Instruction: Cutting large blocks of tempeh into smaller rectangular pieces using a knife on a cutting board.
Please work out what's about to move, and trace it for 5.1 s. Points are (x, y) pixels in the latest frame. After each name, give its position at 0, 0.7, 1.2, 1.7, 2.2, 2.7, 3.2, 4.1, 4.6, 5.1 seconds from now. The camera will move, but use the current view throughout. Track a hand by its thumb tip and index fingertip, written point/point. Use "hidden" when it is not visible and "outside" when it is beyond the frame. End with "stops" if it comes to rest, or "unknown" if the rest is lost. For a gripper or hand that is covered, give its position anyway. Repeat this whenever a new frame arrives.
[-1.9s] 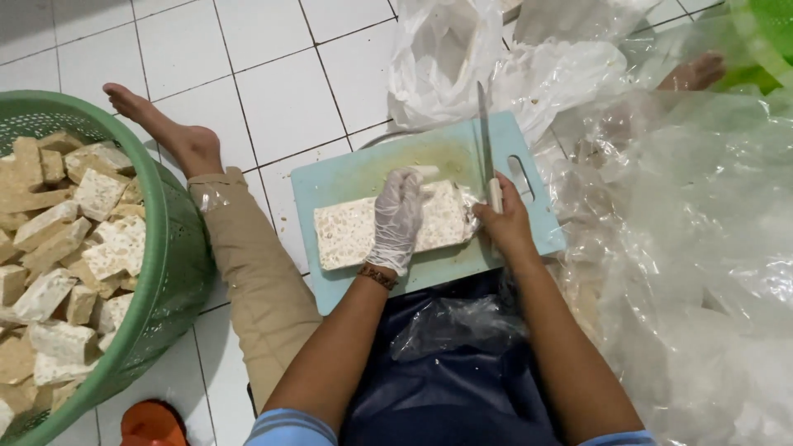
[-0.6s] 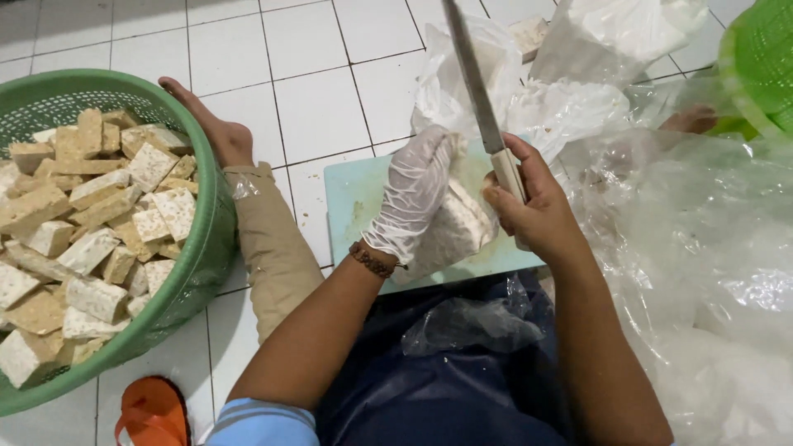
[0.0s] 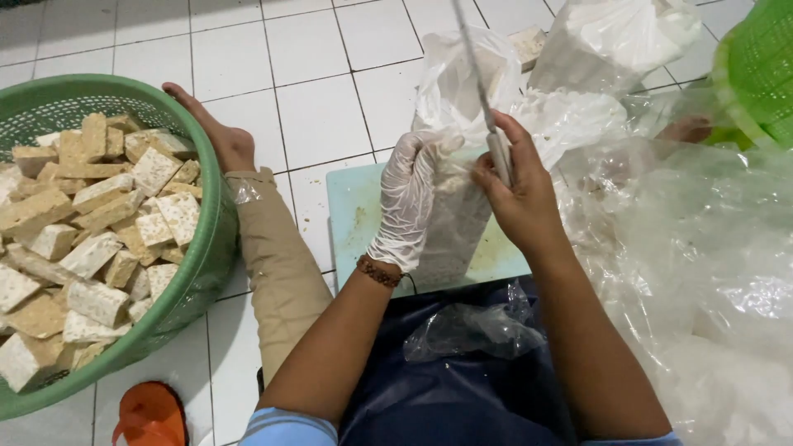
kitchen knife with pale handle: (487, 114) (472, 172) (499, 133) (534, 118) (545, 130) (562, 150) (579, 159) (501, 161) (599, 153) (751, 142)
large tempeh block: (449, 223) (455, 250) (471, 243) (473, 205) (475, 203) (448, 229) (481, 218) (501, 200) (407, 171) (417, 208)
clear plastic wrapper: (451, 211) (458, 242) (473, 231) (480, 199) (479, 210) (460, 224) (500, 227) (484, 231) (578, 195) hidden
left hand: (445, 138)/(452, 140) (472, 159)/(473, 165) (466, 146)/(474, 155) (456, 150)/(463, 164) (444, 170)/(451, 173) (387, 158)/(408, 166) (455, 214)/(423, 143) (502, 233)/(473, 157) (363, 168)/(337, 129) (376, 209)/(355, 212)
right hand: (479, 170)/(496, 116) (495, 237)/(484, 210) (480, 196)/(513, 145) (509, 178)/(553, 124) (520, 191)/(568, 130) (530, 203)/(554, 167) (545, 221)/(553, 184) (497, 230)/(509, 201) (633, 191)/(627, 179) (710, 197)/(723, 149)

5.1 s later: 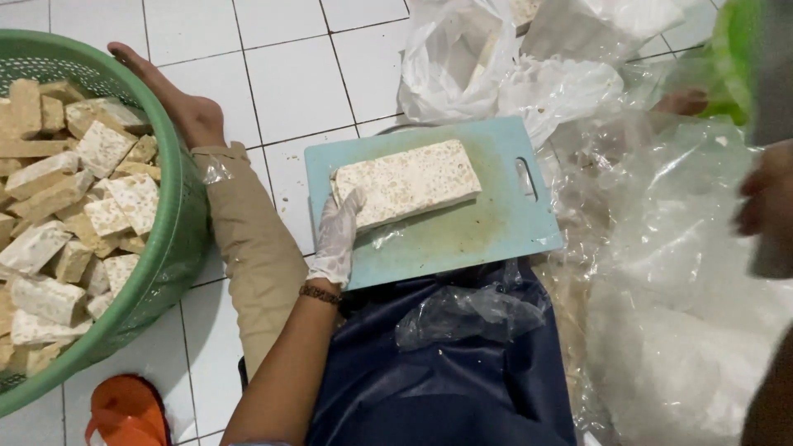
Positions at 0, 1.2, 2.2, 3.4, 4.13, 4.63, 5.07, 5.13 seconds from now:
kitchen knife with pale handle: (771, 111) (433, 185) (395, 201) (399, 195) (401, 210) (383, 207) (377, 211) (377, 211)
small tempeh piece: hidden hidden hidden (383, 185) (368, 198) stops
left hand: (363, 185)/(340, 187) (388, 226)/(352, 166) (378, 231)/(343, 168) (389, 213)/(367, 163) (385, 222)/(347, 174) (369, 196)/(355, 189) stops
right hand: (720, 171)/(738, 120) (450, 241)/(450, 200) (412, 254)/(409, 211) (413, 244)/(411, 201) (419, 257)/(419, 215) (403, 257)/(402, 216) (396, 262)/(395, 221) (396, 262)/(395, 223)

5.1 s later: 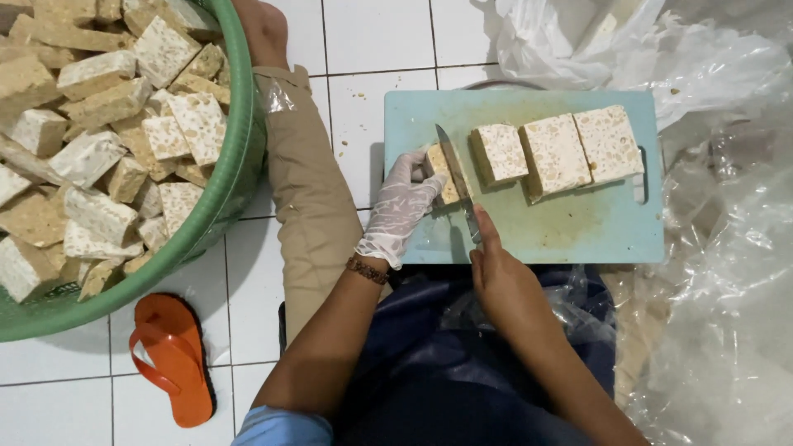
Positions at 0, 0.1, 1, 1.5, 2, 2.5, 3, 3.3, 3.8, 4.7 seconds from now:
kitchen knife with pale handle: (462, 192) (461, 191) (593, 241) (551, 209) (523, 193) (506, 195) (637, 250) (634, 256) (609, 230) (543, 186)
small tempeh piece: (446, 173) (449, 172) (321, 116) hidden hidden hidden hidden hidden hidden hidden
small tempeh piece: (498, 155) (498, 155) (498, 155) (510, 161) (485, 162) (490, 162) (440, 127) (99, 123) hidden hidden
small tempeh piece: (554, 156) (554, 156) (554, 156) (554, 156) (554, 156) (554, 156) (554, 156) (554, 156) (531, 152) (512, 158)
left hand: (450, 174)/(433, 156) (448, 174)/(432, 157) (288, 112)/(284, 99) (505, 192)/(506, 124) (486, 158)/(468, 138) (481, 165)/(471, 129) (408, 152)/(412, 118) (449, 152)/(378, 54) (488, 194)/(525, 92) (529, 189)/(508, 120)
right hand: (474, 256)/(480, 208) (472, 255)/(477, 208) (617, 320)/(618, 256) (560, 274)/(566, 220) (541, 255)/(545, 205) (521, 248)/(514, 198) (649, 315)/(653, 264) (645, 314)/(648, 264) (618, 296)/(622, 263) (553, 239)/(552, 189)

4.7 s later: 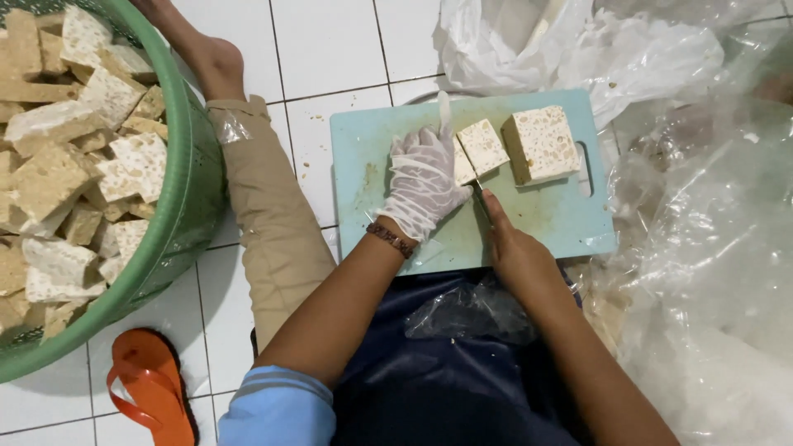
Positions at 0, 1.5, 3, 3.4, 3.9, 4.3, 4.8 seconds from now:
kitchen knife with pale handle: (478, 186) (519, 224) (485, 194) (489, 228) (563, 242) (546, 177) (531, 169)
small tempeh piece: (483, 146) (483, 146) (472, 173) (479, 157) (44, 119) hidden hidden
small tempeh piece: (540, 145) (540, 145) (540, 145) (540, 145) (514, 146) stops
left hand: (472, 189)/(444, 126) (140, 87)/(58, 49) (471, 172)/(458, 146) (498, 185)/(475, 156) (149, 101)/(107, 66) (492, 199)/(451, 113) (510, 189)/(483, 123)
right hand: (493, 236)/(488, 187) (540, 290)/(542, 235) (495, 257)/(502, 209) (510, 306)/(507, 249) (580, 297)/(581, 246) (554, 240)/(565, 196) (538, 231)/(542, 183)

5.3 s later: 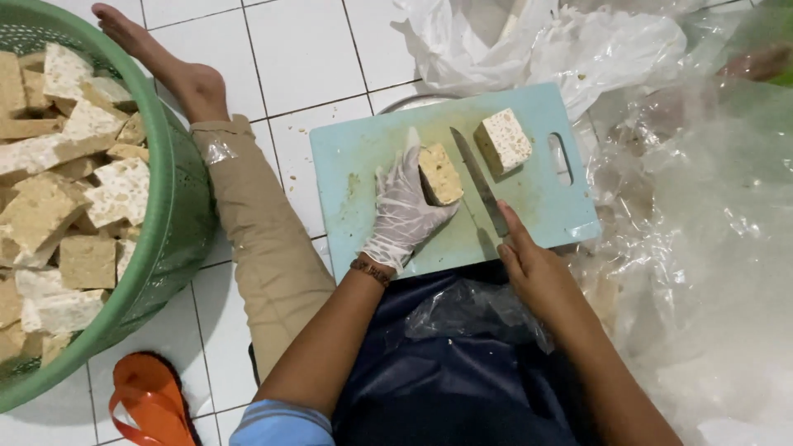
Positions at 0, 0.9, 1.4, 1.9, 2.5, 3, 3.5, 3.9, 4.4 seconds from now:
kitchen knife with pale handle: (484, 192) (448, 219) (548, 116) (499, 150) (499, 211) (492, 219) (548, 213) (470, 199) (466, 227)
white plastic bag: (471, 37) (471, 37) (471, 37) (471, 37) (471, 37) (471, 37) (471, 37) (471, 37) outside
small tempeh piece: (439, 175) (446, 192) (299, 186) (76, 178) stops
small tempeh piece: (503, 140) (503, 140) (503, 140) (477, 192) (480, 188) (478, 191) (170, 169) hidden hidden
left hand: (461, 205)/(417, 142) (443, 211)/(463, 158) (148, 170)/outside (471, 172)/(459, 156) (471, 172)/(457, 170) (483, 174)/(477, 139) (209, 178)/(192, 130) (203, 102)/(155, 42) (539, 35)/(541, 7)
right hand: (501, 250)/(504, 202) (473, 276)/(465, 223) (511, 191)/(565, 123) (479, 210)/(504, 168) (522, 276)/(519, 229) (507, 272)/(501, 226) (569, 272)/(568, 218) (493, 245)/(487, 208) (471, 246)/(470, 212)

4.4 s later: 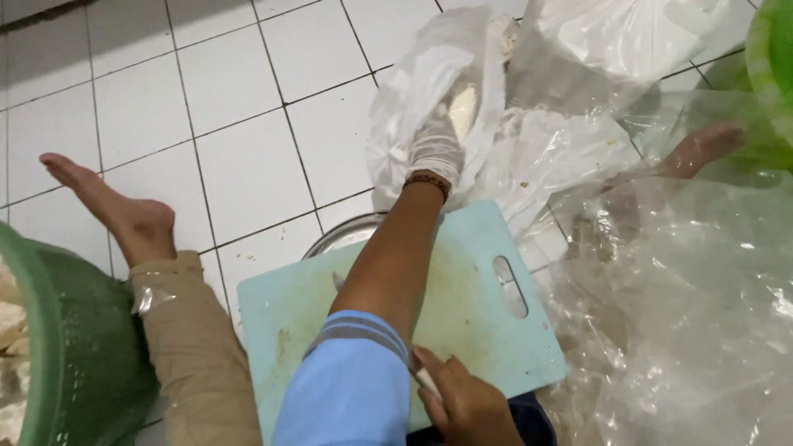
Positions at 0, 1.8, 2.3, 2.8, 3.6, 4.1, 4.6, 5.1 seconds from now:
kitchen knife with pale handle: (415, 368) hidden (483, 385) (477, 345) (669, 293) (507, 270) (522, 264) (525, 272)
white plastic bag: (440, 99) outside hidden hidden hidden hidden outside outside
plastic-wrapped tempeh block: (462, 111) (371, 333) (370, 311) (371, 309) (363, 325) (362, 330) (357, 344) (386, 368)
left hand: (476, 140)/(474, 112) (355, 389)/(350, 323) (393, 395)/(348, 298) (393, 374)/(373, 292) (386, 402)/(383, 295) (434, 309)/(431, 298) (449, 342)/(450, 311) (430, 408)/(432, 312)
right hand: (424, 390)/(418, 350) outside outside/(511, 416) (506, 404)/(488, 366) (649, 370)/(654, 323) (481, 313)/(507, 267) (478, 328)/(515, 272) (471, 355)/(513, 283)

